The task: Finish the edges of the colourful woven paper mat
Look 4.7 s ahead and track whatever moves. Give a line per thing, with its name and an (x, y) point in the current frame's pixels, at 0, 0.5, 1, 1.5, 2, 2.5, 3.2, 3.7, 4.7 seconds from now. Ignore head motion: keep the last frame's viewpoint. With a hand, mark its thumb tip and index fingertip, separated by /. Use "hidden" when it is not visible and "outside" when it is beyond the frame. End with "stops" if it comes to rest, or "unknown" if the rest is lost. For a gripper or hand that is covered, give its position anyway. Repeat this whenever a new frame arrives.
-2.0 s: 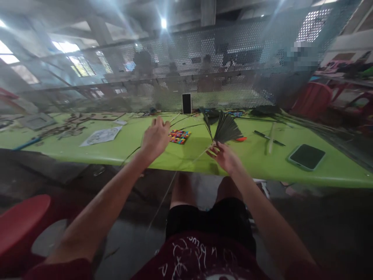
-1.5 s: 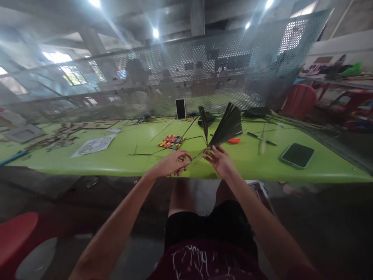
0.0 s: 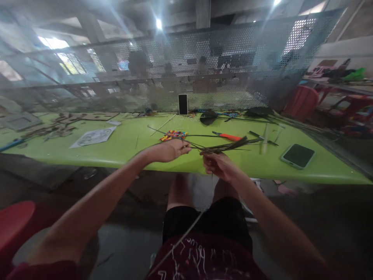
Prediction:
dark green fan-shaped palm leaf: (226, 145) (195, 122) (231, 135) (250, 173) (273, 163) (272, 120) (229, 145) (209, 145) (213, 140)
orange utility knife: (228, 137) (228, 137) (228, 137) (228, 137) (228, 137) (228, 137) (228, 137) (228, 137) (216, 113)
bunch of long thin leaf strips: hidden hidden hidden hidden hidden hidden (182, 156) (169, 154) (182, 144)
left hand: (191, 149)/(187, 153) (187, 98)/(180, 109) (187, 109)/(186, 119) (190, 127)/(184, 133) (219, 122)/(214, 81) (251, 152)/(248, 159) (170, 174)/(168, 179) (158, 166)/(159, 170) (190, 145)/(186, 141)
right hand: (203, 156)/(204, 157) (239, 165)/(236, 163) (308, 79)/(309, 38) (205, 159)/(202, 161) (235, 131)/(241, 139) (255, 68)/(255, 82) (222, 124)/(219, 126) unknown

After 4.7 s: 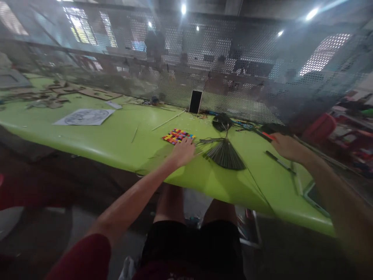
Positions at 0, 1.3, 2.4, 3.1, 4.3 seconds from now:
dark green fan-shaped palm leaf: (226, 154) (228, 154) (223, 150) (227, 159) (225, 168)
orange utility knife: (268, 136) (221, 140) hidden (222, 142) (234, 136)
left hand: (197, 153)/(193, 147) (192, 144)/(190, 144) (190, 150)/(189, 153) (186, 147)/(182, 149) (184, 149)/(179, 154)
right hand: (264, 138)/(258, 137) (218, 140)/(219, 140) unknown

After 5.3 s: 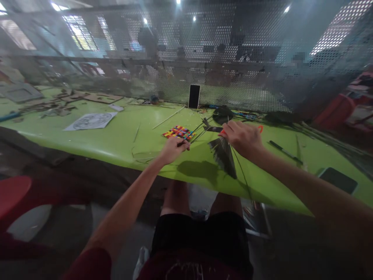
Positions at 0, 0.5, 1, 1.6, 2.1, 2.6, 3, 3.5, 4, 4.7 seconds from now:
dark green fan-shaped palm leaf: (223, 154) (225, 151) (219, 149) (217, 150) (214, 148) (211, 144) (211, 144) (211, 144) (211, 144) (208, 152)
orange utility knife: (228, 132) (233, 131) (225, 130) (223, 126) (219, 125) (254, 105) (243, 120) (261, 135) (232, 151) (264, 161)
bunch of long thin leaf strips: (185, 141) (192, 141) (193, 143) (190, 141) (190, 141) (188, 143) (173, 143) (107, 225) hidden hidden
left hand: (190, 144)/(188, 150) (198, 144)/(196, 150) (198, 144)/(195, 149) (194, 140)/(189, 146) (197, 139)/(188, 145) (199, 138)/(188, 145) (176, 144)/(166, 155) (123, 225)/(116, 234) (147, 226)/(141, 233) (224, 152)/(233, 157)
right hand: (222, 133)/(223, 131) (227, 131)/(229, 129) (219, 130)/(224, 129) (218, 130)/(222, 129) (214, 128)/(219, 127) (237, 106)/(245, 108) (234, 119)/(241, 121) (254, 134)/(258, 138) (230, 153)/(237, 156) (256, 164)/(258, 167)

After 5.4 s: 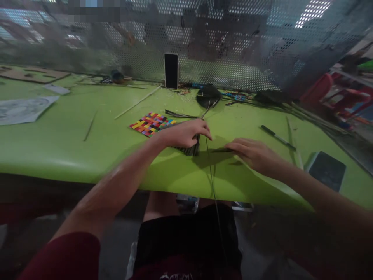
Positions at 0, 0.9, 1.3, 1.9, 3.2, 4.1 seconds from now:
dark green fan-shaped palm leaf: (189, 140) (186, 132) (186, 131) (185, 131) (187, 143) (186, 154)
orange utility knife: (230, 149) (217, 153) (218, 154) (220, 154) (254, 125) (278, 110)
left hand: (195, 137)/(213, 142) (191, 144)/(204, 151) (191, 144)/(204, 150) (186, 148)/(205, 154) (192, 125)/(197, 126) (215, 129)/(211, 126)
right hand: (235, 151)/(222, 146) (231, 156)/(208, 153) (237, 159)/(211, 153) (238, 160)/(211, 154) (240, 123)/(242, 103) (275, 91)/(269, 107)

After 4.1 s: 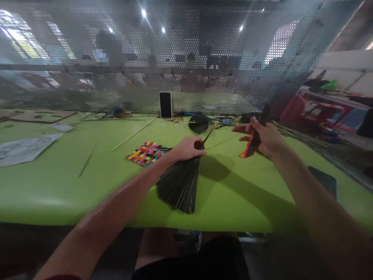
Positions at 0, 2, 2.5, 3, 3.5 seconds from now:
dark green fan-shaped palm leaf: (182, 180) (166, 164) (166, 170) (173, 173) (181, 183)
orange utility knife: (255, 134) hidden hidden (332, 212) (209, 157)
left hand: (206, 153)/(202, 151) (191, 117)/(194, 123) (193, 110)/(195, 125) (191, 106)/(193, 123) (198, 112)/(202, 132)

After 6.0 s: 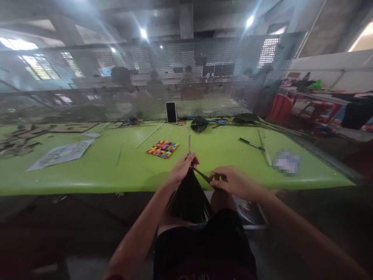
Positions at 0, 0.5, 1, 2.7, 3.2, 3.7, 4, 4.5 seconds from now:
dark green fan-shaped palm leaf: (189, 198) (202, 199) (196, 202) (164, 209) (178, 216) (181, 212) (188, 218) (178, 226)
orange utility knife: (213, 181) (221, 167) (223, 168) (273, 147) (284, 175) (293, 201) (221, 155) (217, 153)
left hand: (196, 151)/(197, 162) (206, 170)/(207, 173) (214, 175)/(214, 184) (190, 194)/(189, 202) (187, 186)/(189, 191) (188, 181)/(190, 186) (193, 180)/(196, 186) (199, 190)/(200, 197)
right hand: (210, 182)/(210, 182) (217, 170)/(218, 174) (215, 168)/(216, 174) (264, 155)/(259, 156) unknown

